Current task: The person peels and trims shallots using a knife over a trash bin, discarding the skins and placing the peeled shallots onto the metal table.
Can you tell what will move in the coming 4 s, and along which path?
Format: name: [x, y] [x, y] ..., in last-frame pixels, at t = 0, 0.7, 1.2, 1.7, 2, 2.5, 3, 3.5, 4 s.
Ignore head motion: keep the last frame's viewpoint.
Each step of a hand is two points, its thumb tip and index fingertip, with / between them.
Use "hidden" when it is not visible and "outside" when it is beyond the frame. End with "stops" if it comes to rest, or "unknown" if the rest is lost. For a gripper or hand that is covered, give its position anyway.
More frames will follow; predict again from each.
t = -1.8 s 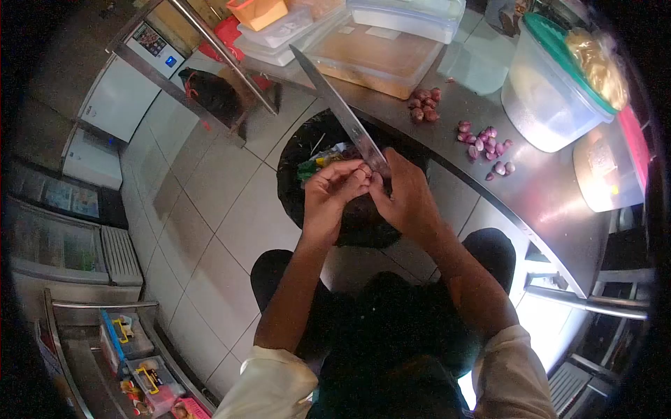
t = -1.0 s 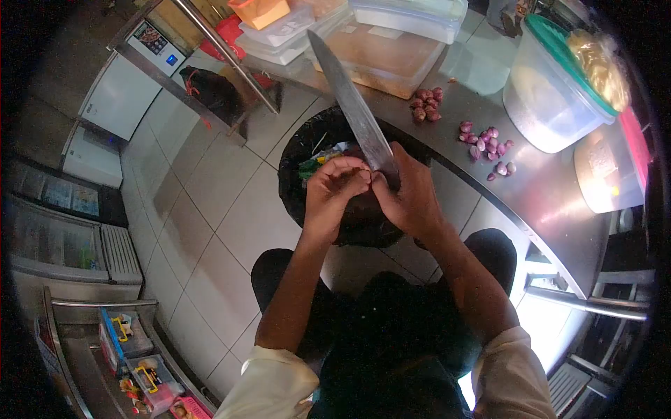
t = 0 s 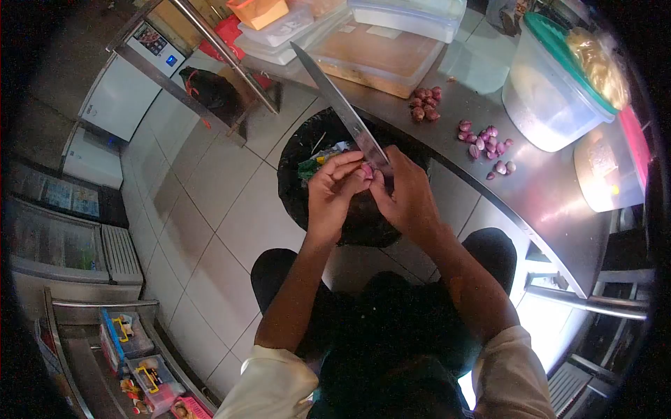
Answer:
large kitchen knife: [350, 119] [354, 125] [340, 129] [339, 126] [354, 113] [347, 117] [373, 108] [351, 118] [352, 118]
left hand: [364, 169]/[363, 153] [359, 170]/[361, 156] [359, 170]/[349, 154] [365, 175]/[352, 159] [365, 170]/[362, 156] [356, 168]/[360, 160] [363, 175]/[362, 155] [355, 169]/[353, 157] [361, 172]/[360, 161]
right hand: [376, 175]/[384, 159] [381, 172]/[387, 160] [375, 178]/[374, 160] [373, 177]/[380, 166] [376, 171]/[383, 161] [375, 173]/[382, 156] [386, 162]/[393, 149] [376, 172]/[384, 159] [375, 176]/[383, 158]

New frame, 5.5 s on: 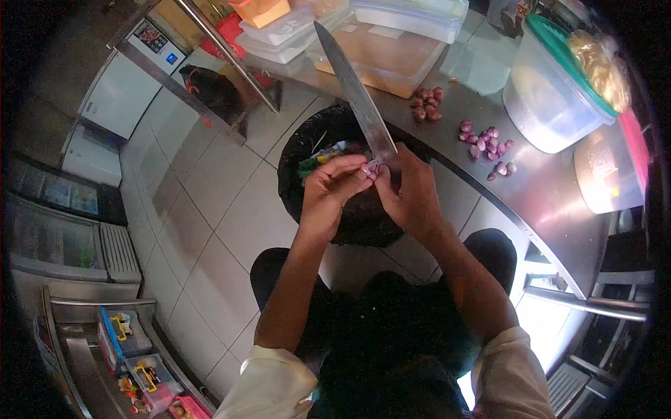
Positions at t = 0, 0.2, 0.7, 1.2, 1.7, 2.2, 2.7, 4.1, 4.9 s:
large kitchen knife: [364, 107] [363, 109] [361, 110] [389, 111] [411, 104] [379, 110] [342, 121] [337, 119] [332, 129]
right hand: [382, 169]/[386, 159] [378, 168]/[386, 155] [376, 167]/[383, 158] [375, 168]/[377, 159] [384, 156]/[386, 157] [390, 157]/[400, 143] [377, 177]/[382, 158] [374, 174]/[384, 161] [372, 178]/[380, 165]

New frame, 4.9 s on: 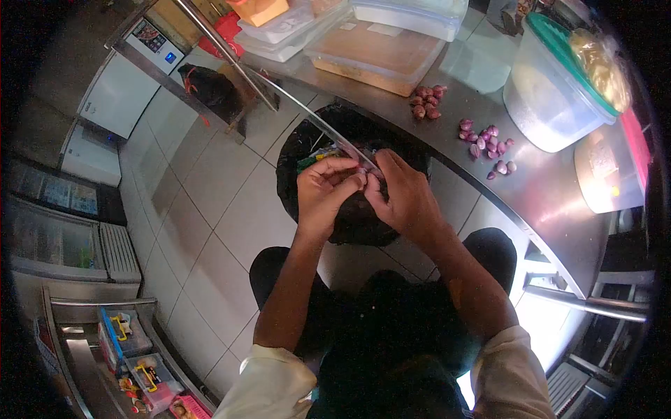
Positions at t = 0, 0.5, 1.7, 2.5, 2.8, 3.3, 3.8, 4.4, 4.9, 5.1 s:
large kitchen knife: [330, 128] [330, 126] [335, 124] [336, 124] [333, 125] [347, 113] [339, 119] [348, 113] [351, 111] [359, 106]
right hand: [371, 177]/[379, 164] [371, 177]/[379, 163] [371, 177]/[377, 162] [370, 178]/[377, 162] [370, 178]/[378, 166] [378, 170]/[385, 158] [372, 175]/[379, 159] [378, 171]/[385, 157] [379, 167]/[383, 152] [384, 163]/[387, 150]

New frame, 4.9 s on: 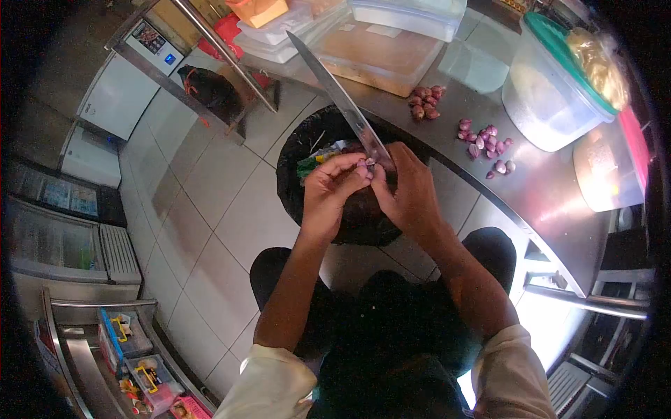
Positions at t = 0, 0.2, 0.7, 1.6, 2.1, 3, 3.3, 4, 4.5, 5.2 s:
large kitchen knife: [350, 111] [358, 106] [373, 108] hidden hidden hidden hidden [362, 116] [349, 115] [376, 106]
small purple shallot: [364, 169] [368, 167] [348, 171] [445, 127] [485, 111] stops
reddish shallot: hidden hidden hidden hidden hidden hidden [429, 56] [349, 157] [356, 167] [363, 170]
left hand: [359, 166]/[363, 153] [358, 165]/[365, 152] [342, 160]/[347, 149] [488, 126]/[487, 120] [436, 86]/[432, 82] [452, 87]/[446, 80] [413, 49]/[420, 44] [334, 149]/[347, 149] [345, 156]/[355, 152] [353, 166]/[362, 157]
right hand: [379, 167]/[383, 152] [383, 163]/[386, 150] [390, 157]/[396, 149] [349, 199]/[355, 174] [362, 195]/[362, 175] [361, 191]/[361, 170] [375, 180]/[376, 166] [365, 166]/[379, 148] [361, 171]/[373, 154] [385, 154]/[386, 144]

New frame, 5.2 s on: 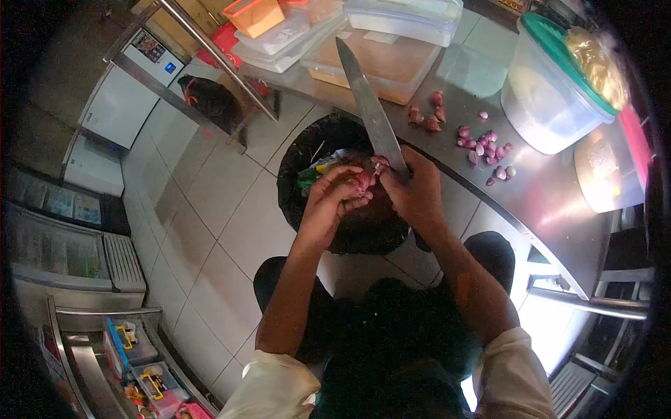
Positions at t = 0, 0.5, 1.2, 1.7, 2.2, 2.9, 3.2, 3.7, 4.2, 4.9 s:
large kitchen knife: [373, 117] [395, 107] [354, 130] [353, 128] [376, 114] [373, 117] [381, 116] [376, 120] [378, 122] [385, 122]
left hand: [352, 178]/[361, 168] [358, 181]/[358, 166] [358, 181]/[352, 169] [370, 185]/[361, 176] [359, 184]/[356, 169] [358, 178]/[355, 167] [351, 174]/[357, 162] [359, 180]/[360, 165] [351, 177]/[357, 168] [347, 178]/[358, 167]
right hand: [383, 165]/[384, 155] [391, 157]/[398, 143] [371, 185]/[382, 166] [379, 180]/[386, 168] [383, 170]/[393, 153] [382, 172]/[392, 155] [381, 170]/[390, 152] [379, 176]/[386, 153] [372, 179]/[385, 158] [384, 175]/[397, 155]

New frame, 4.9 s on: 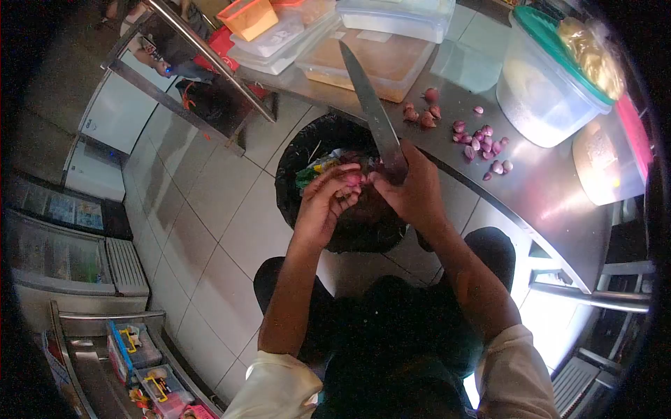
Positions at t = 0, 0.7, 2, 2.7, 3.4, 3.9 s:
left hand: [343, 176]/[354, 166] [360, 186]/[360, 159] [352, 178]/[353, 160] stops
right hand: [380, 172]/[392, 152] [369, 176]/[380, 155] [362, 177]/[376, 157] [366, 171]/[377, 149] [371, 174]/[376, 157] [370, 173]/[379, 151]

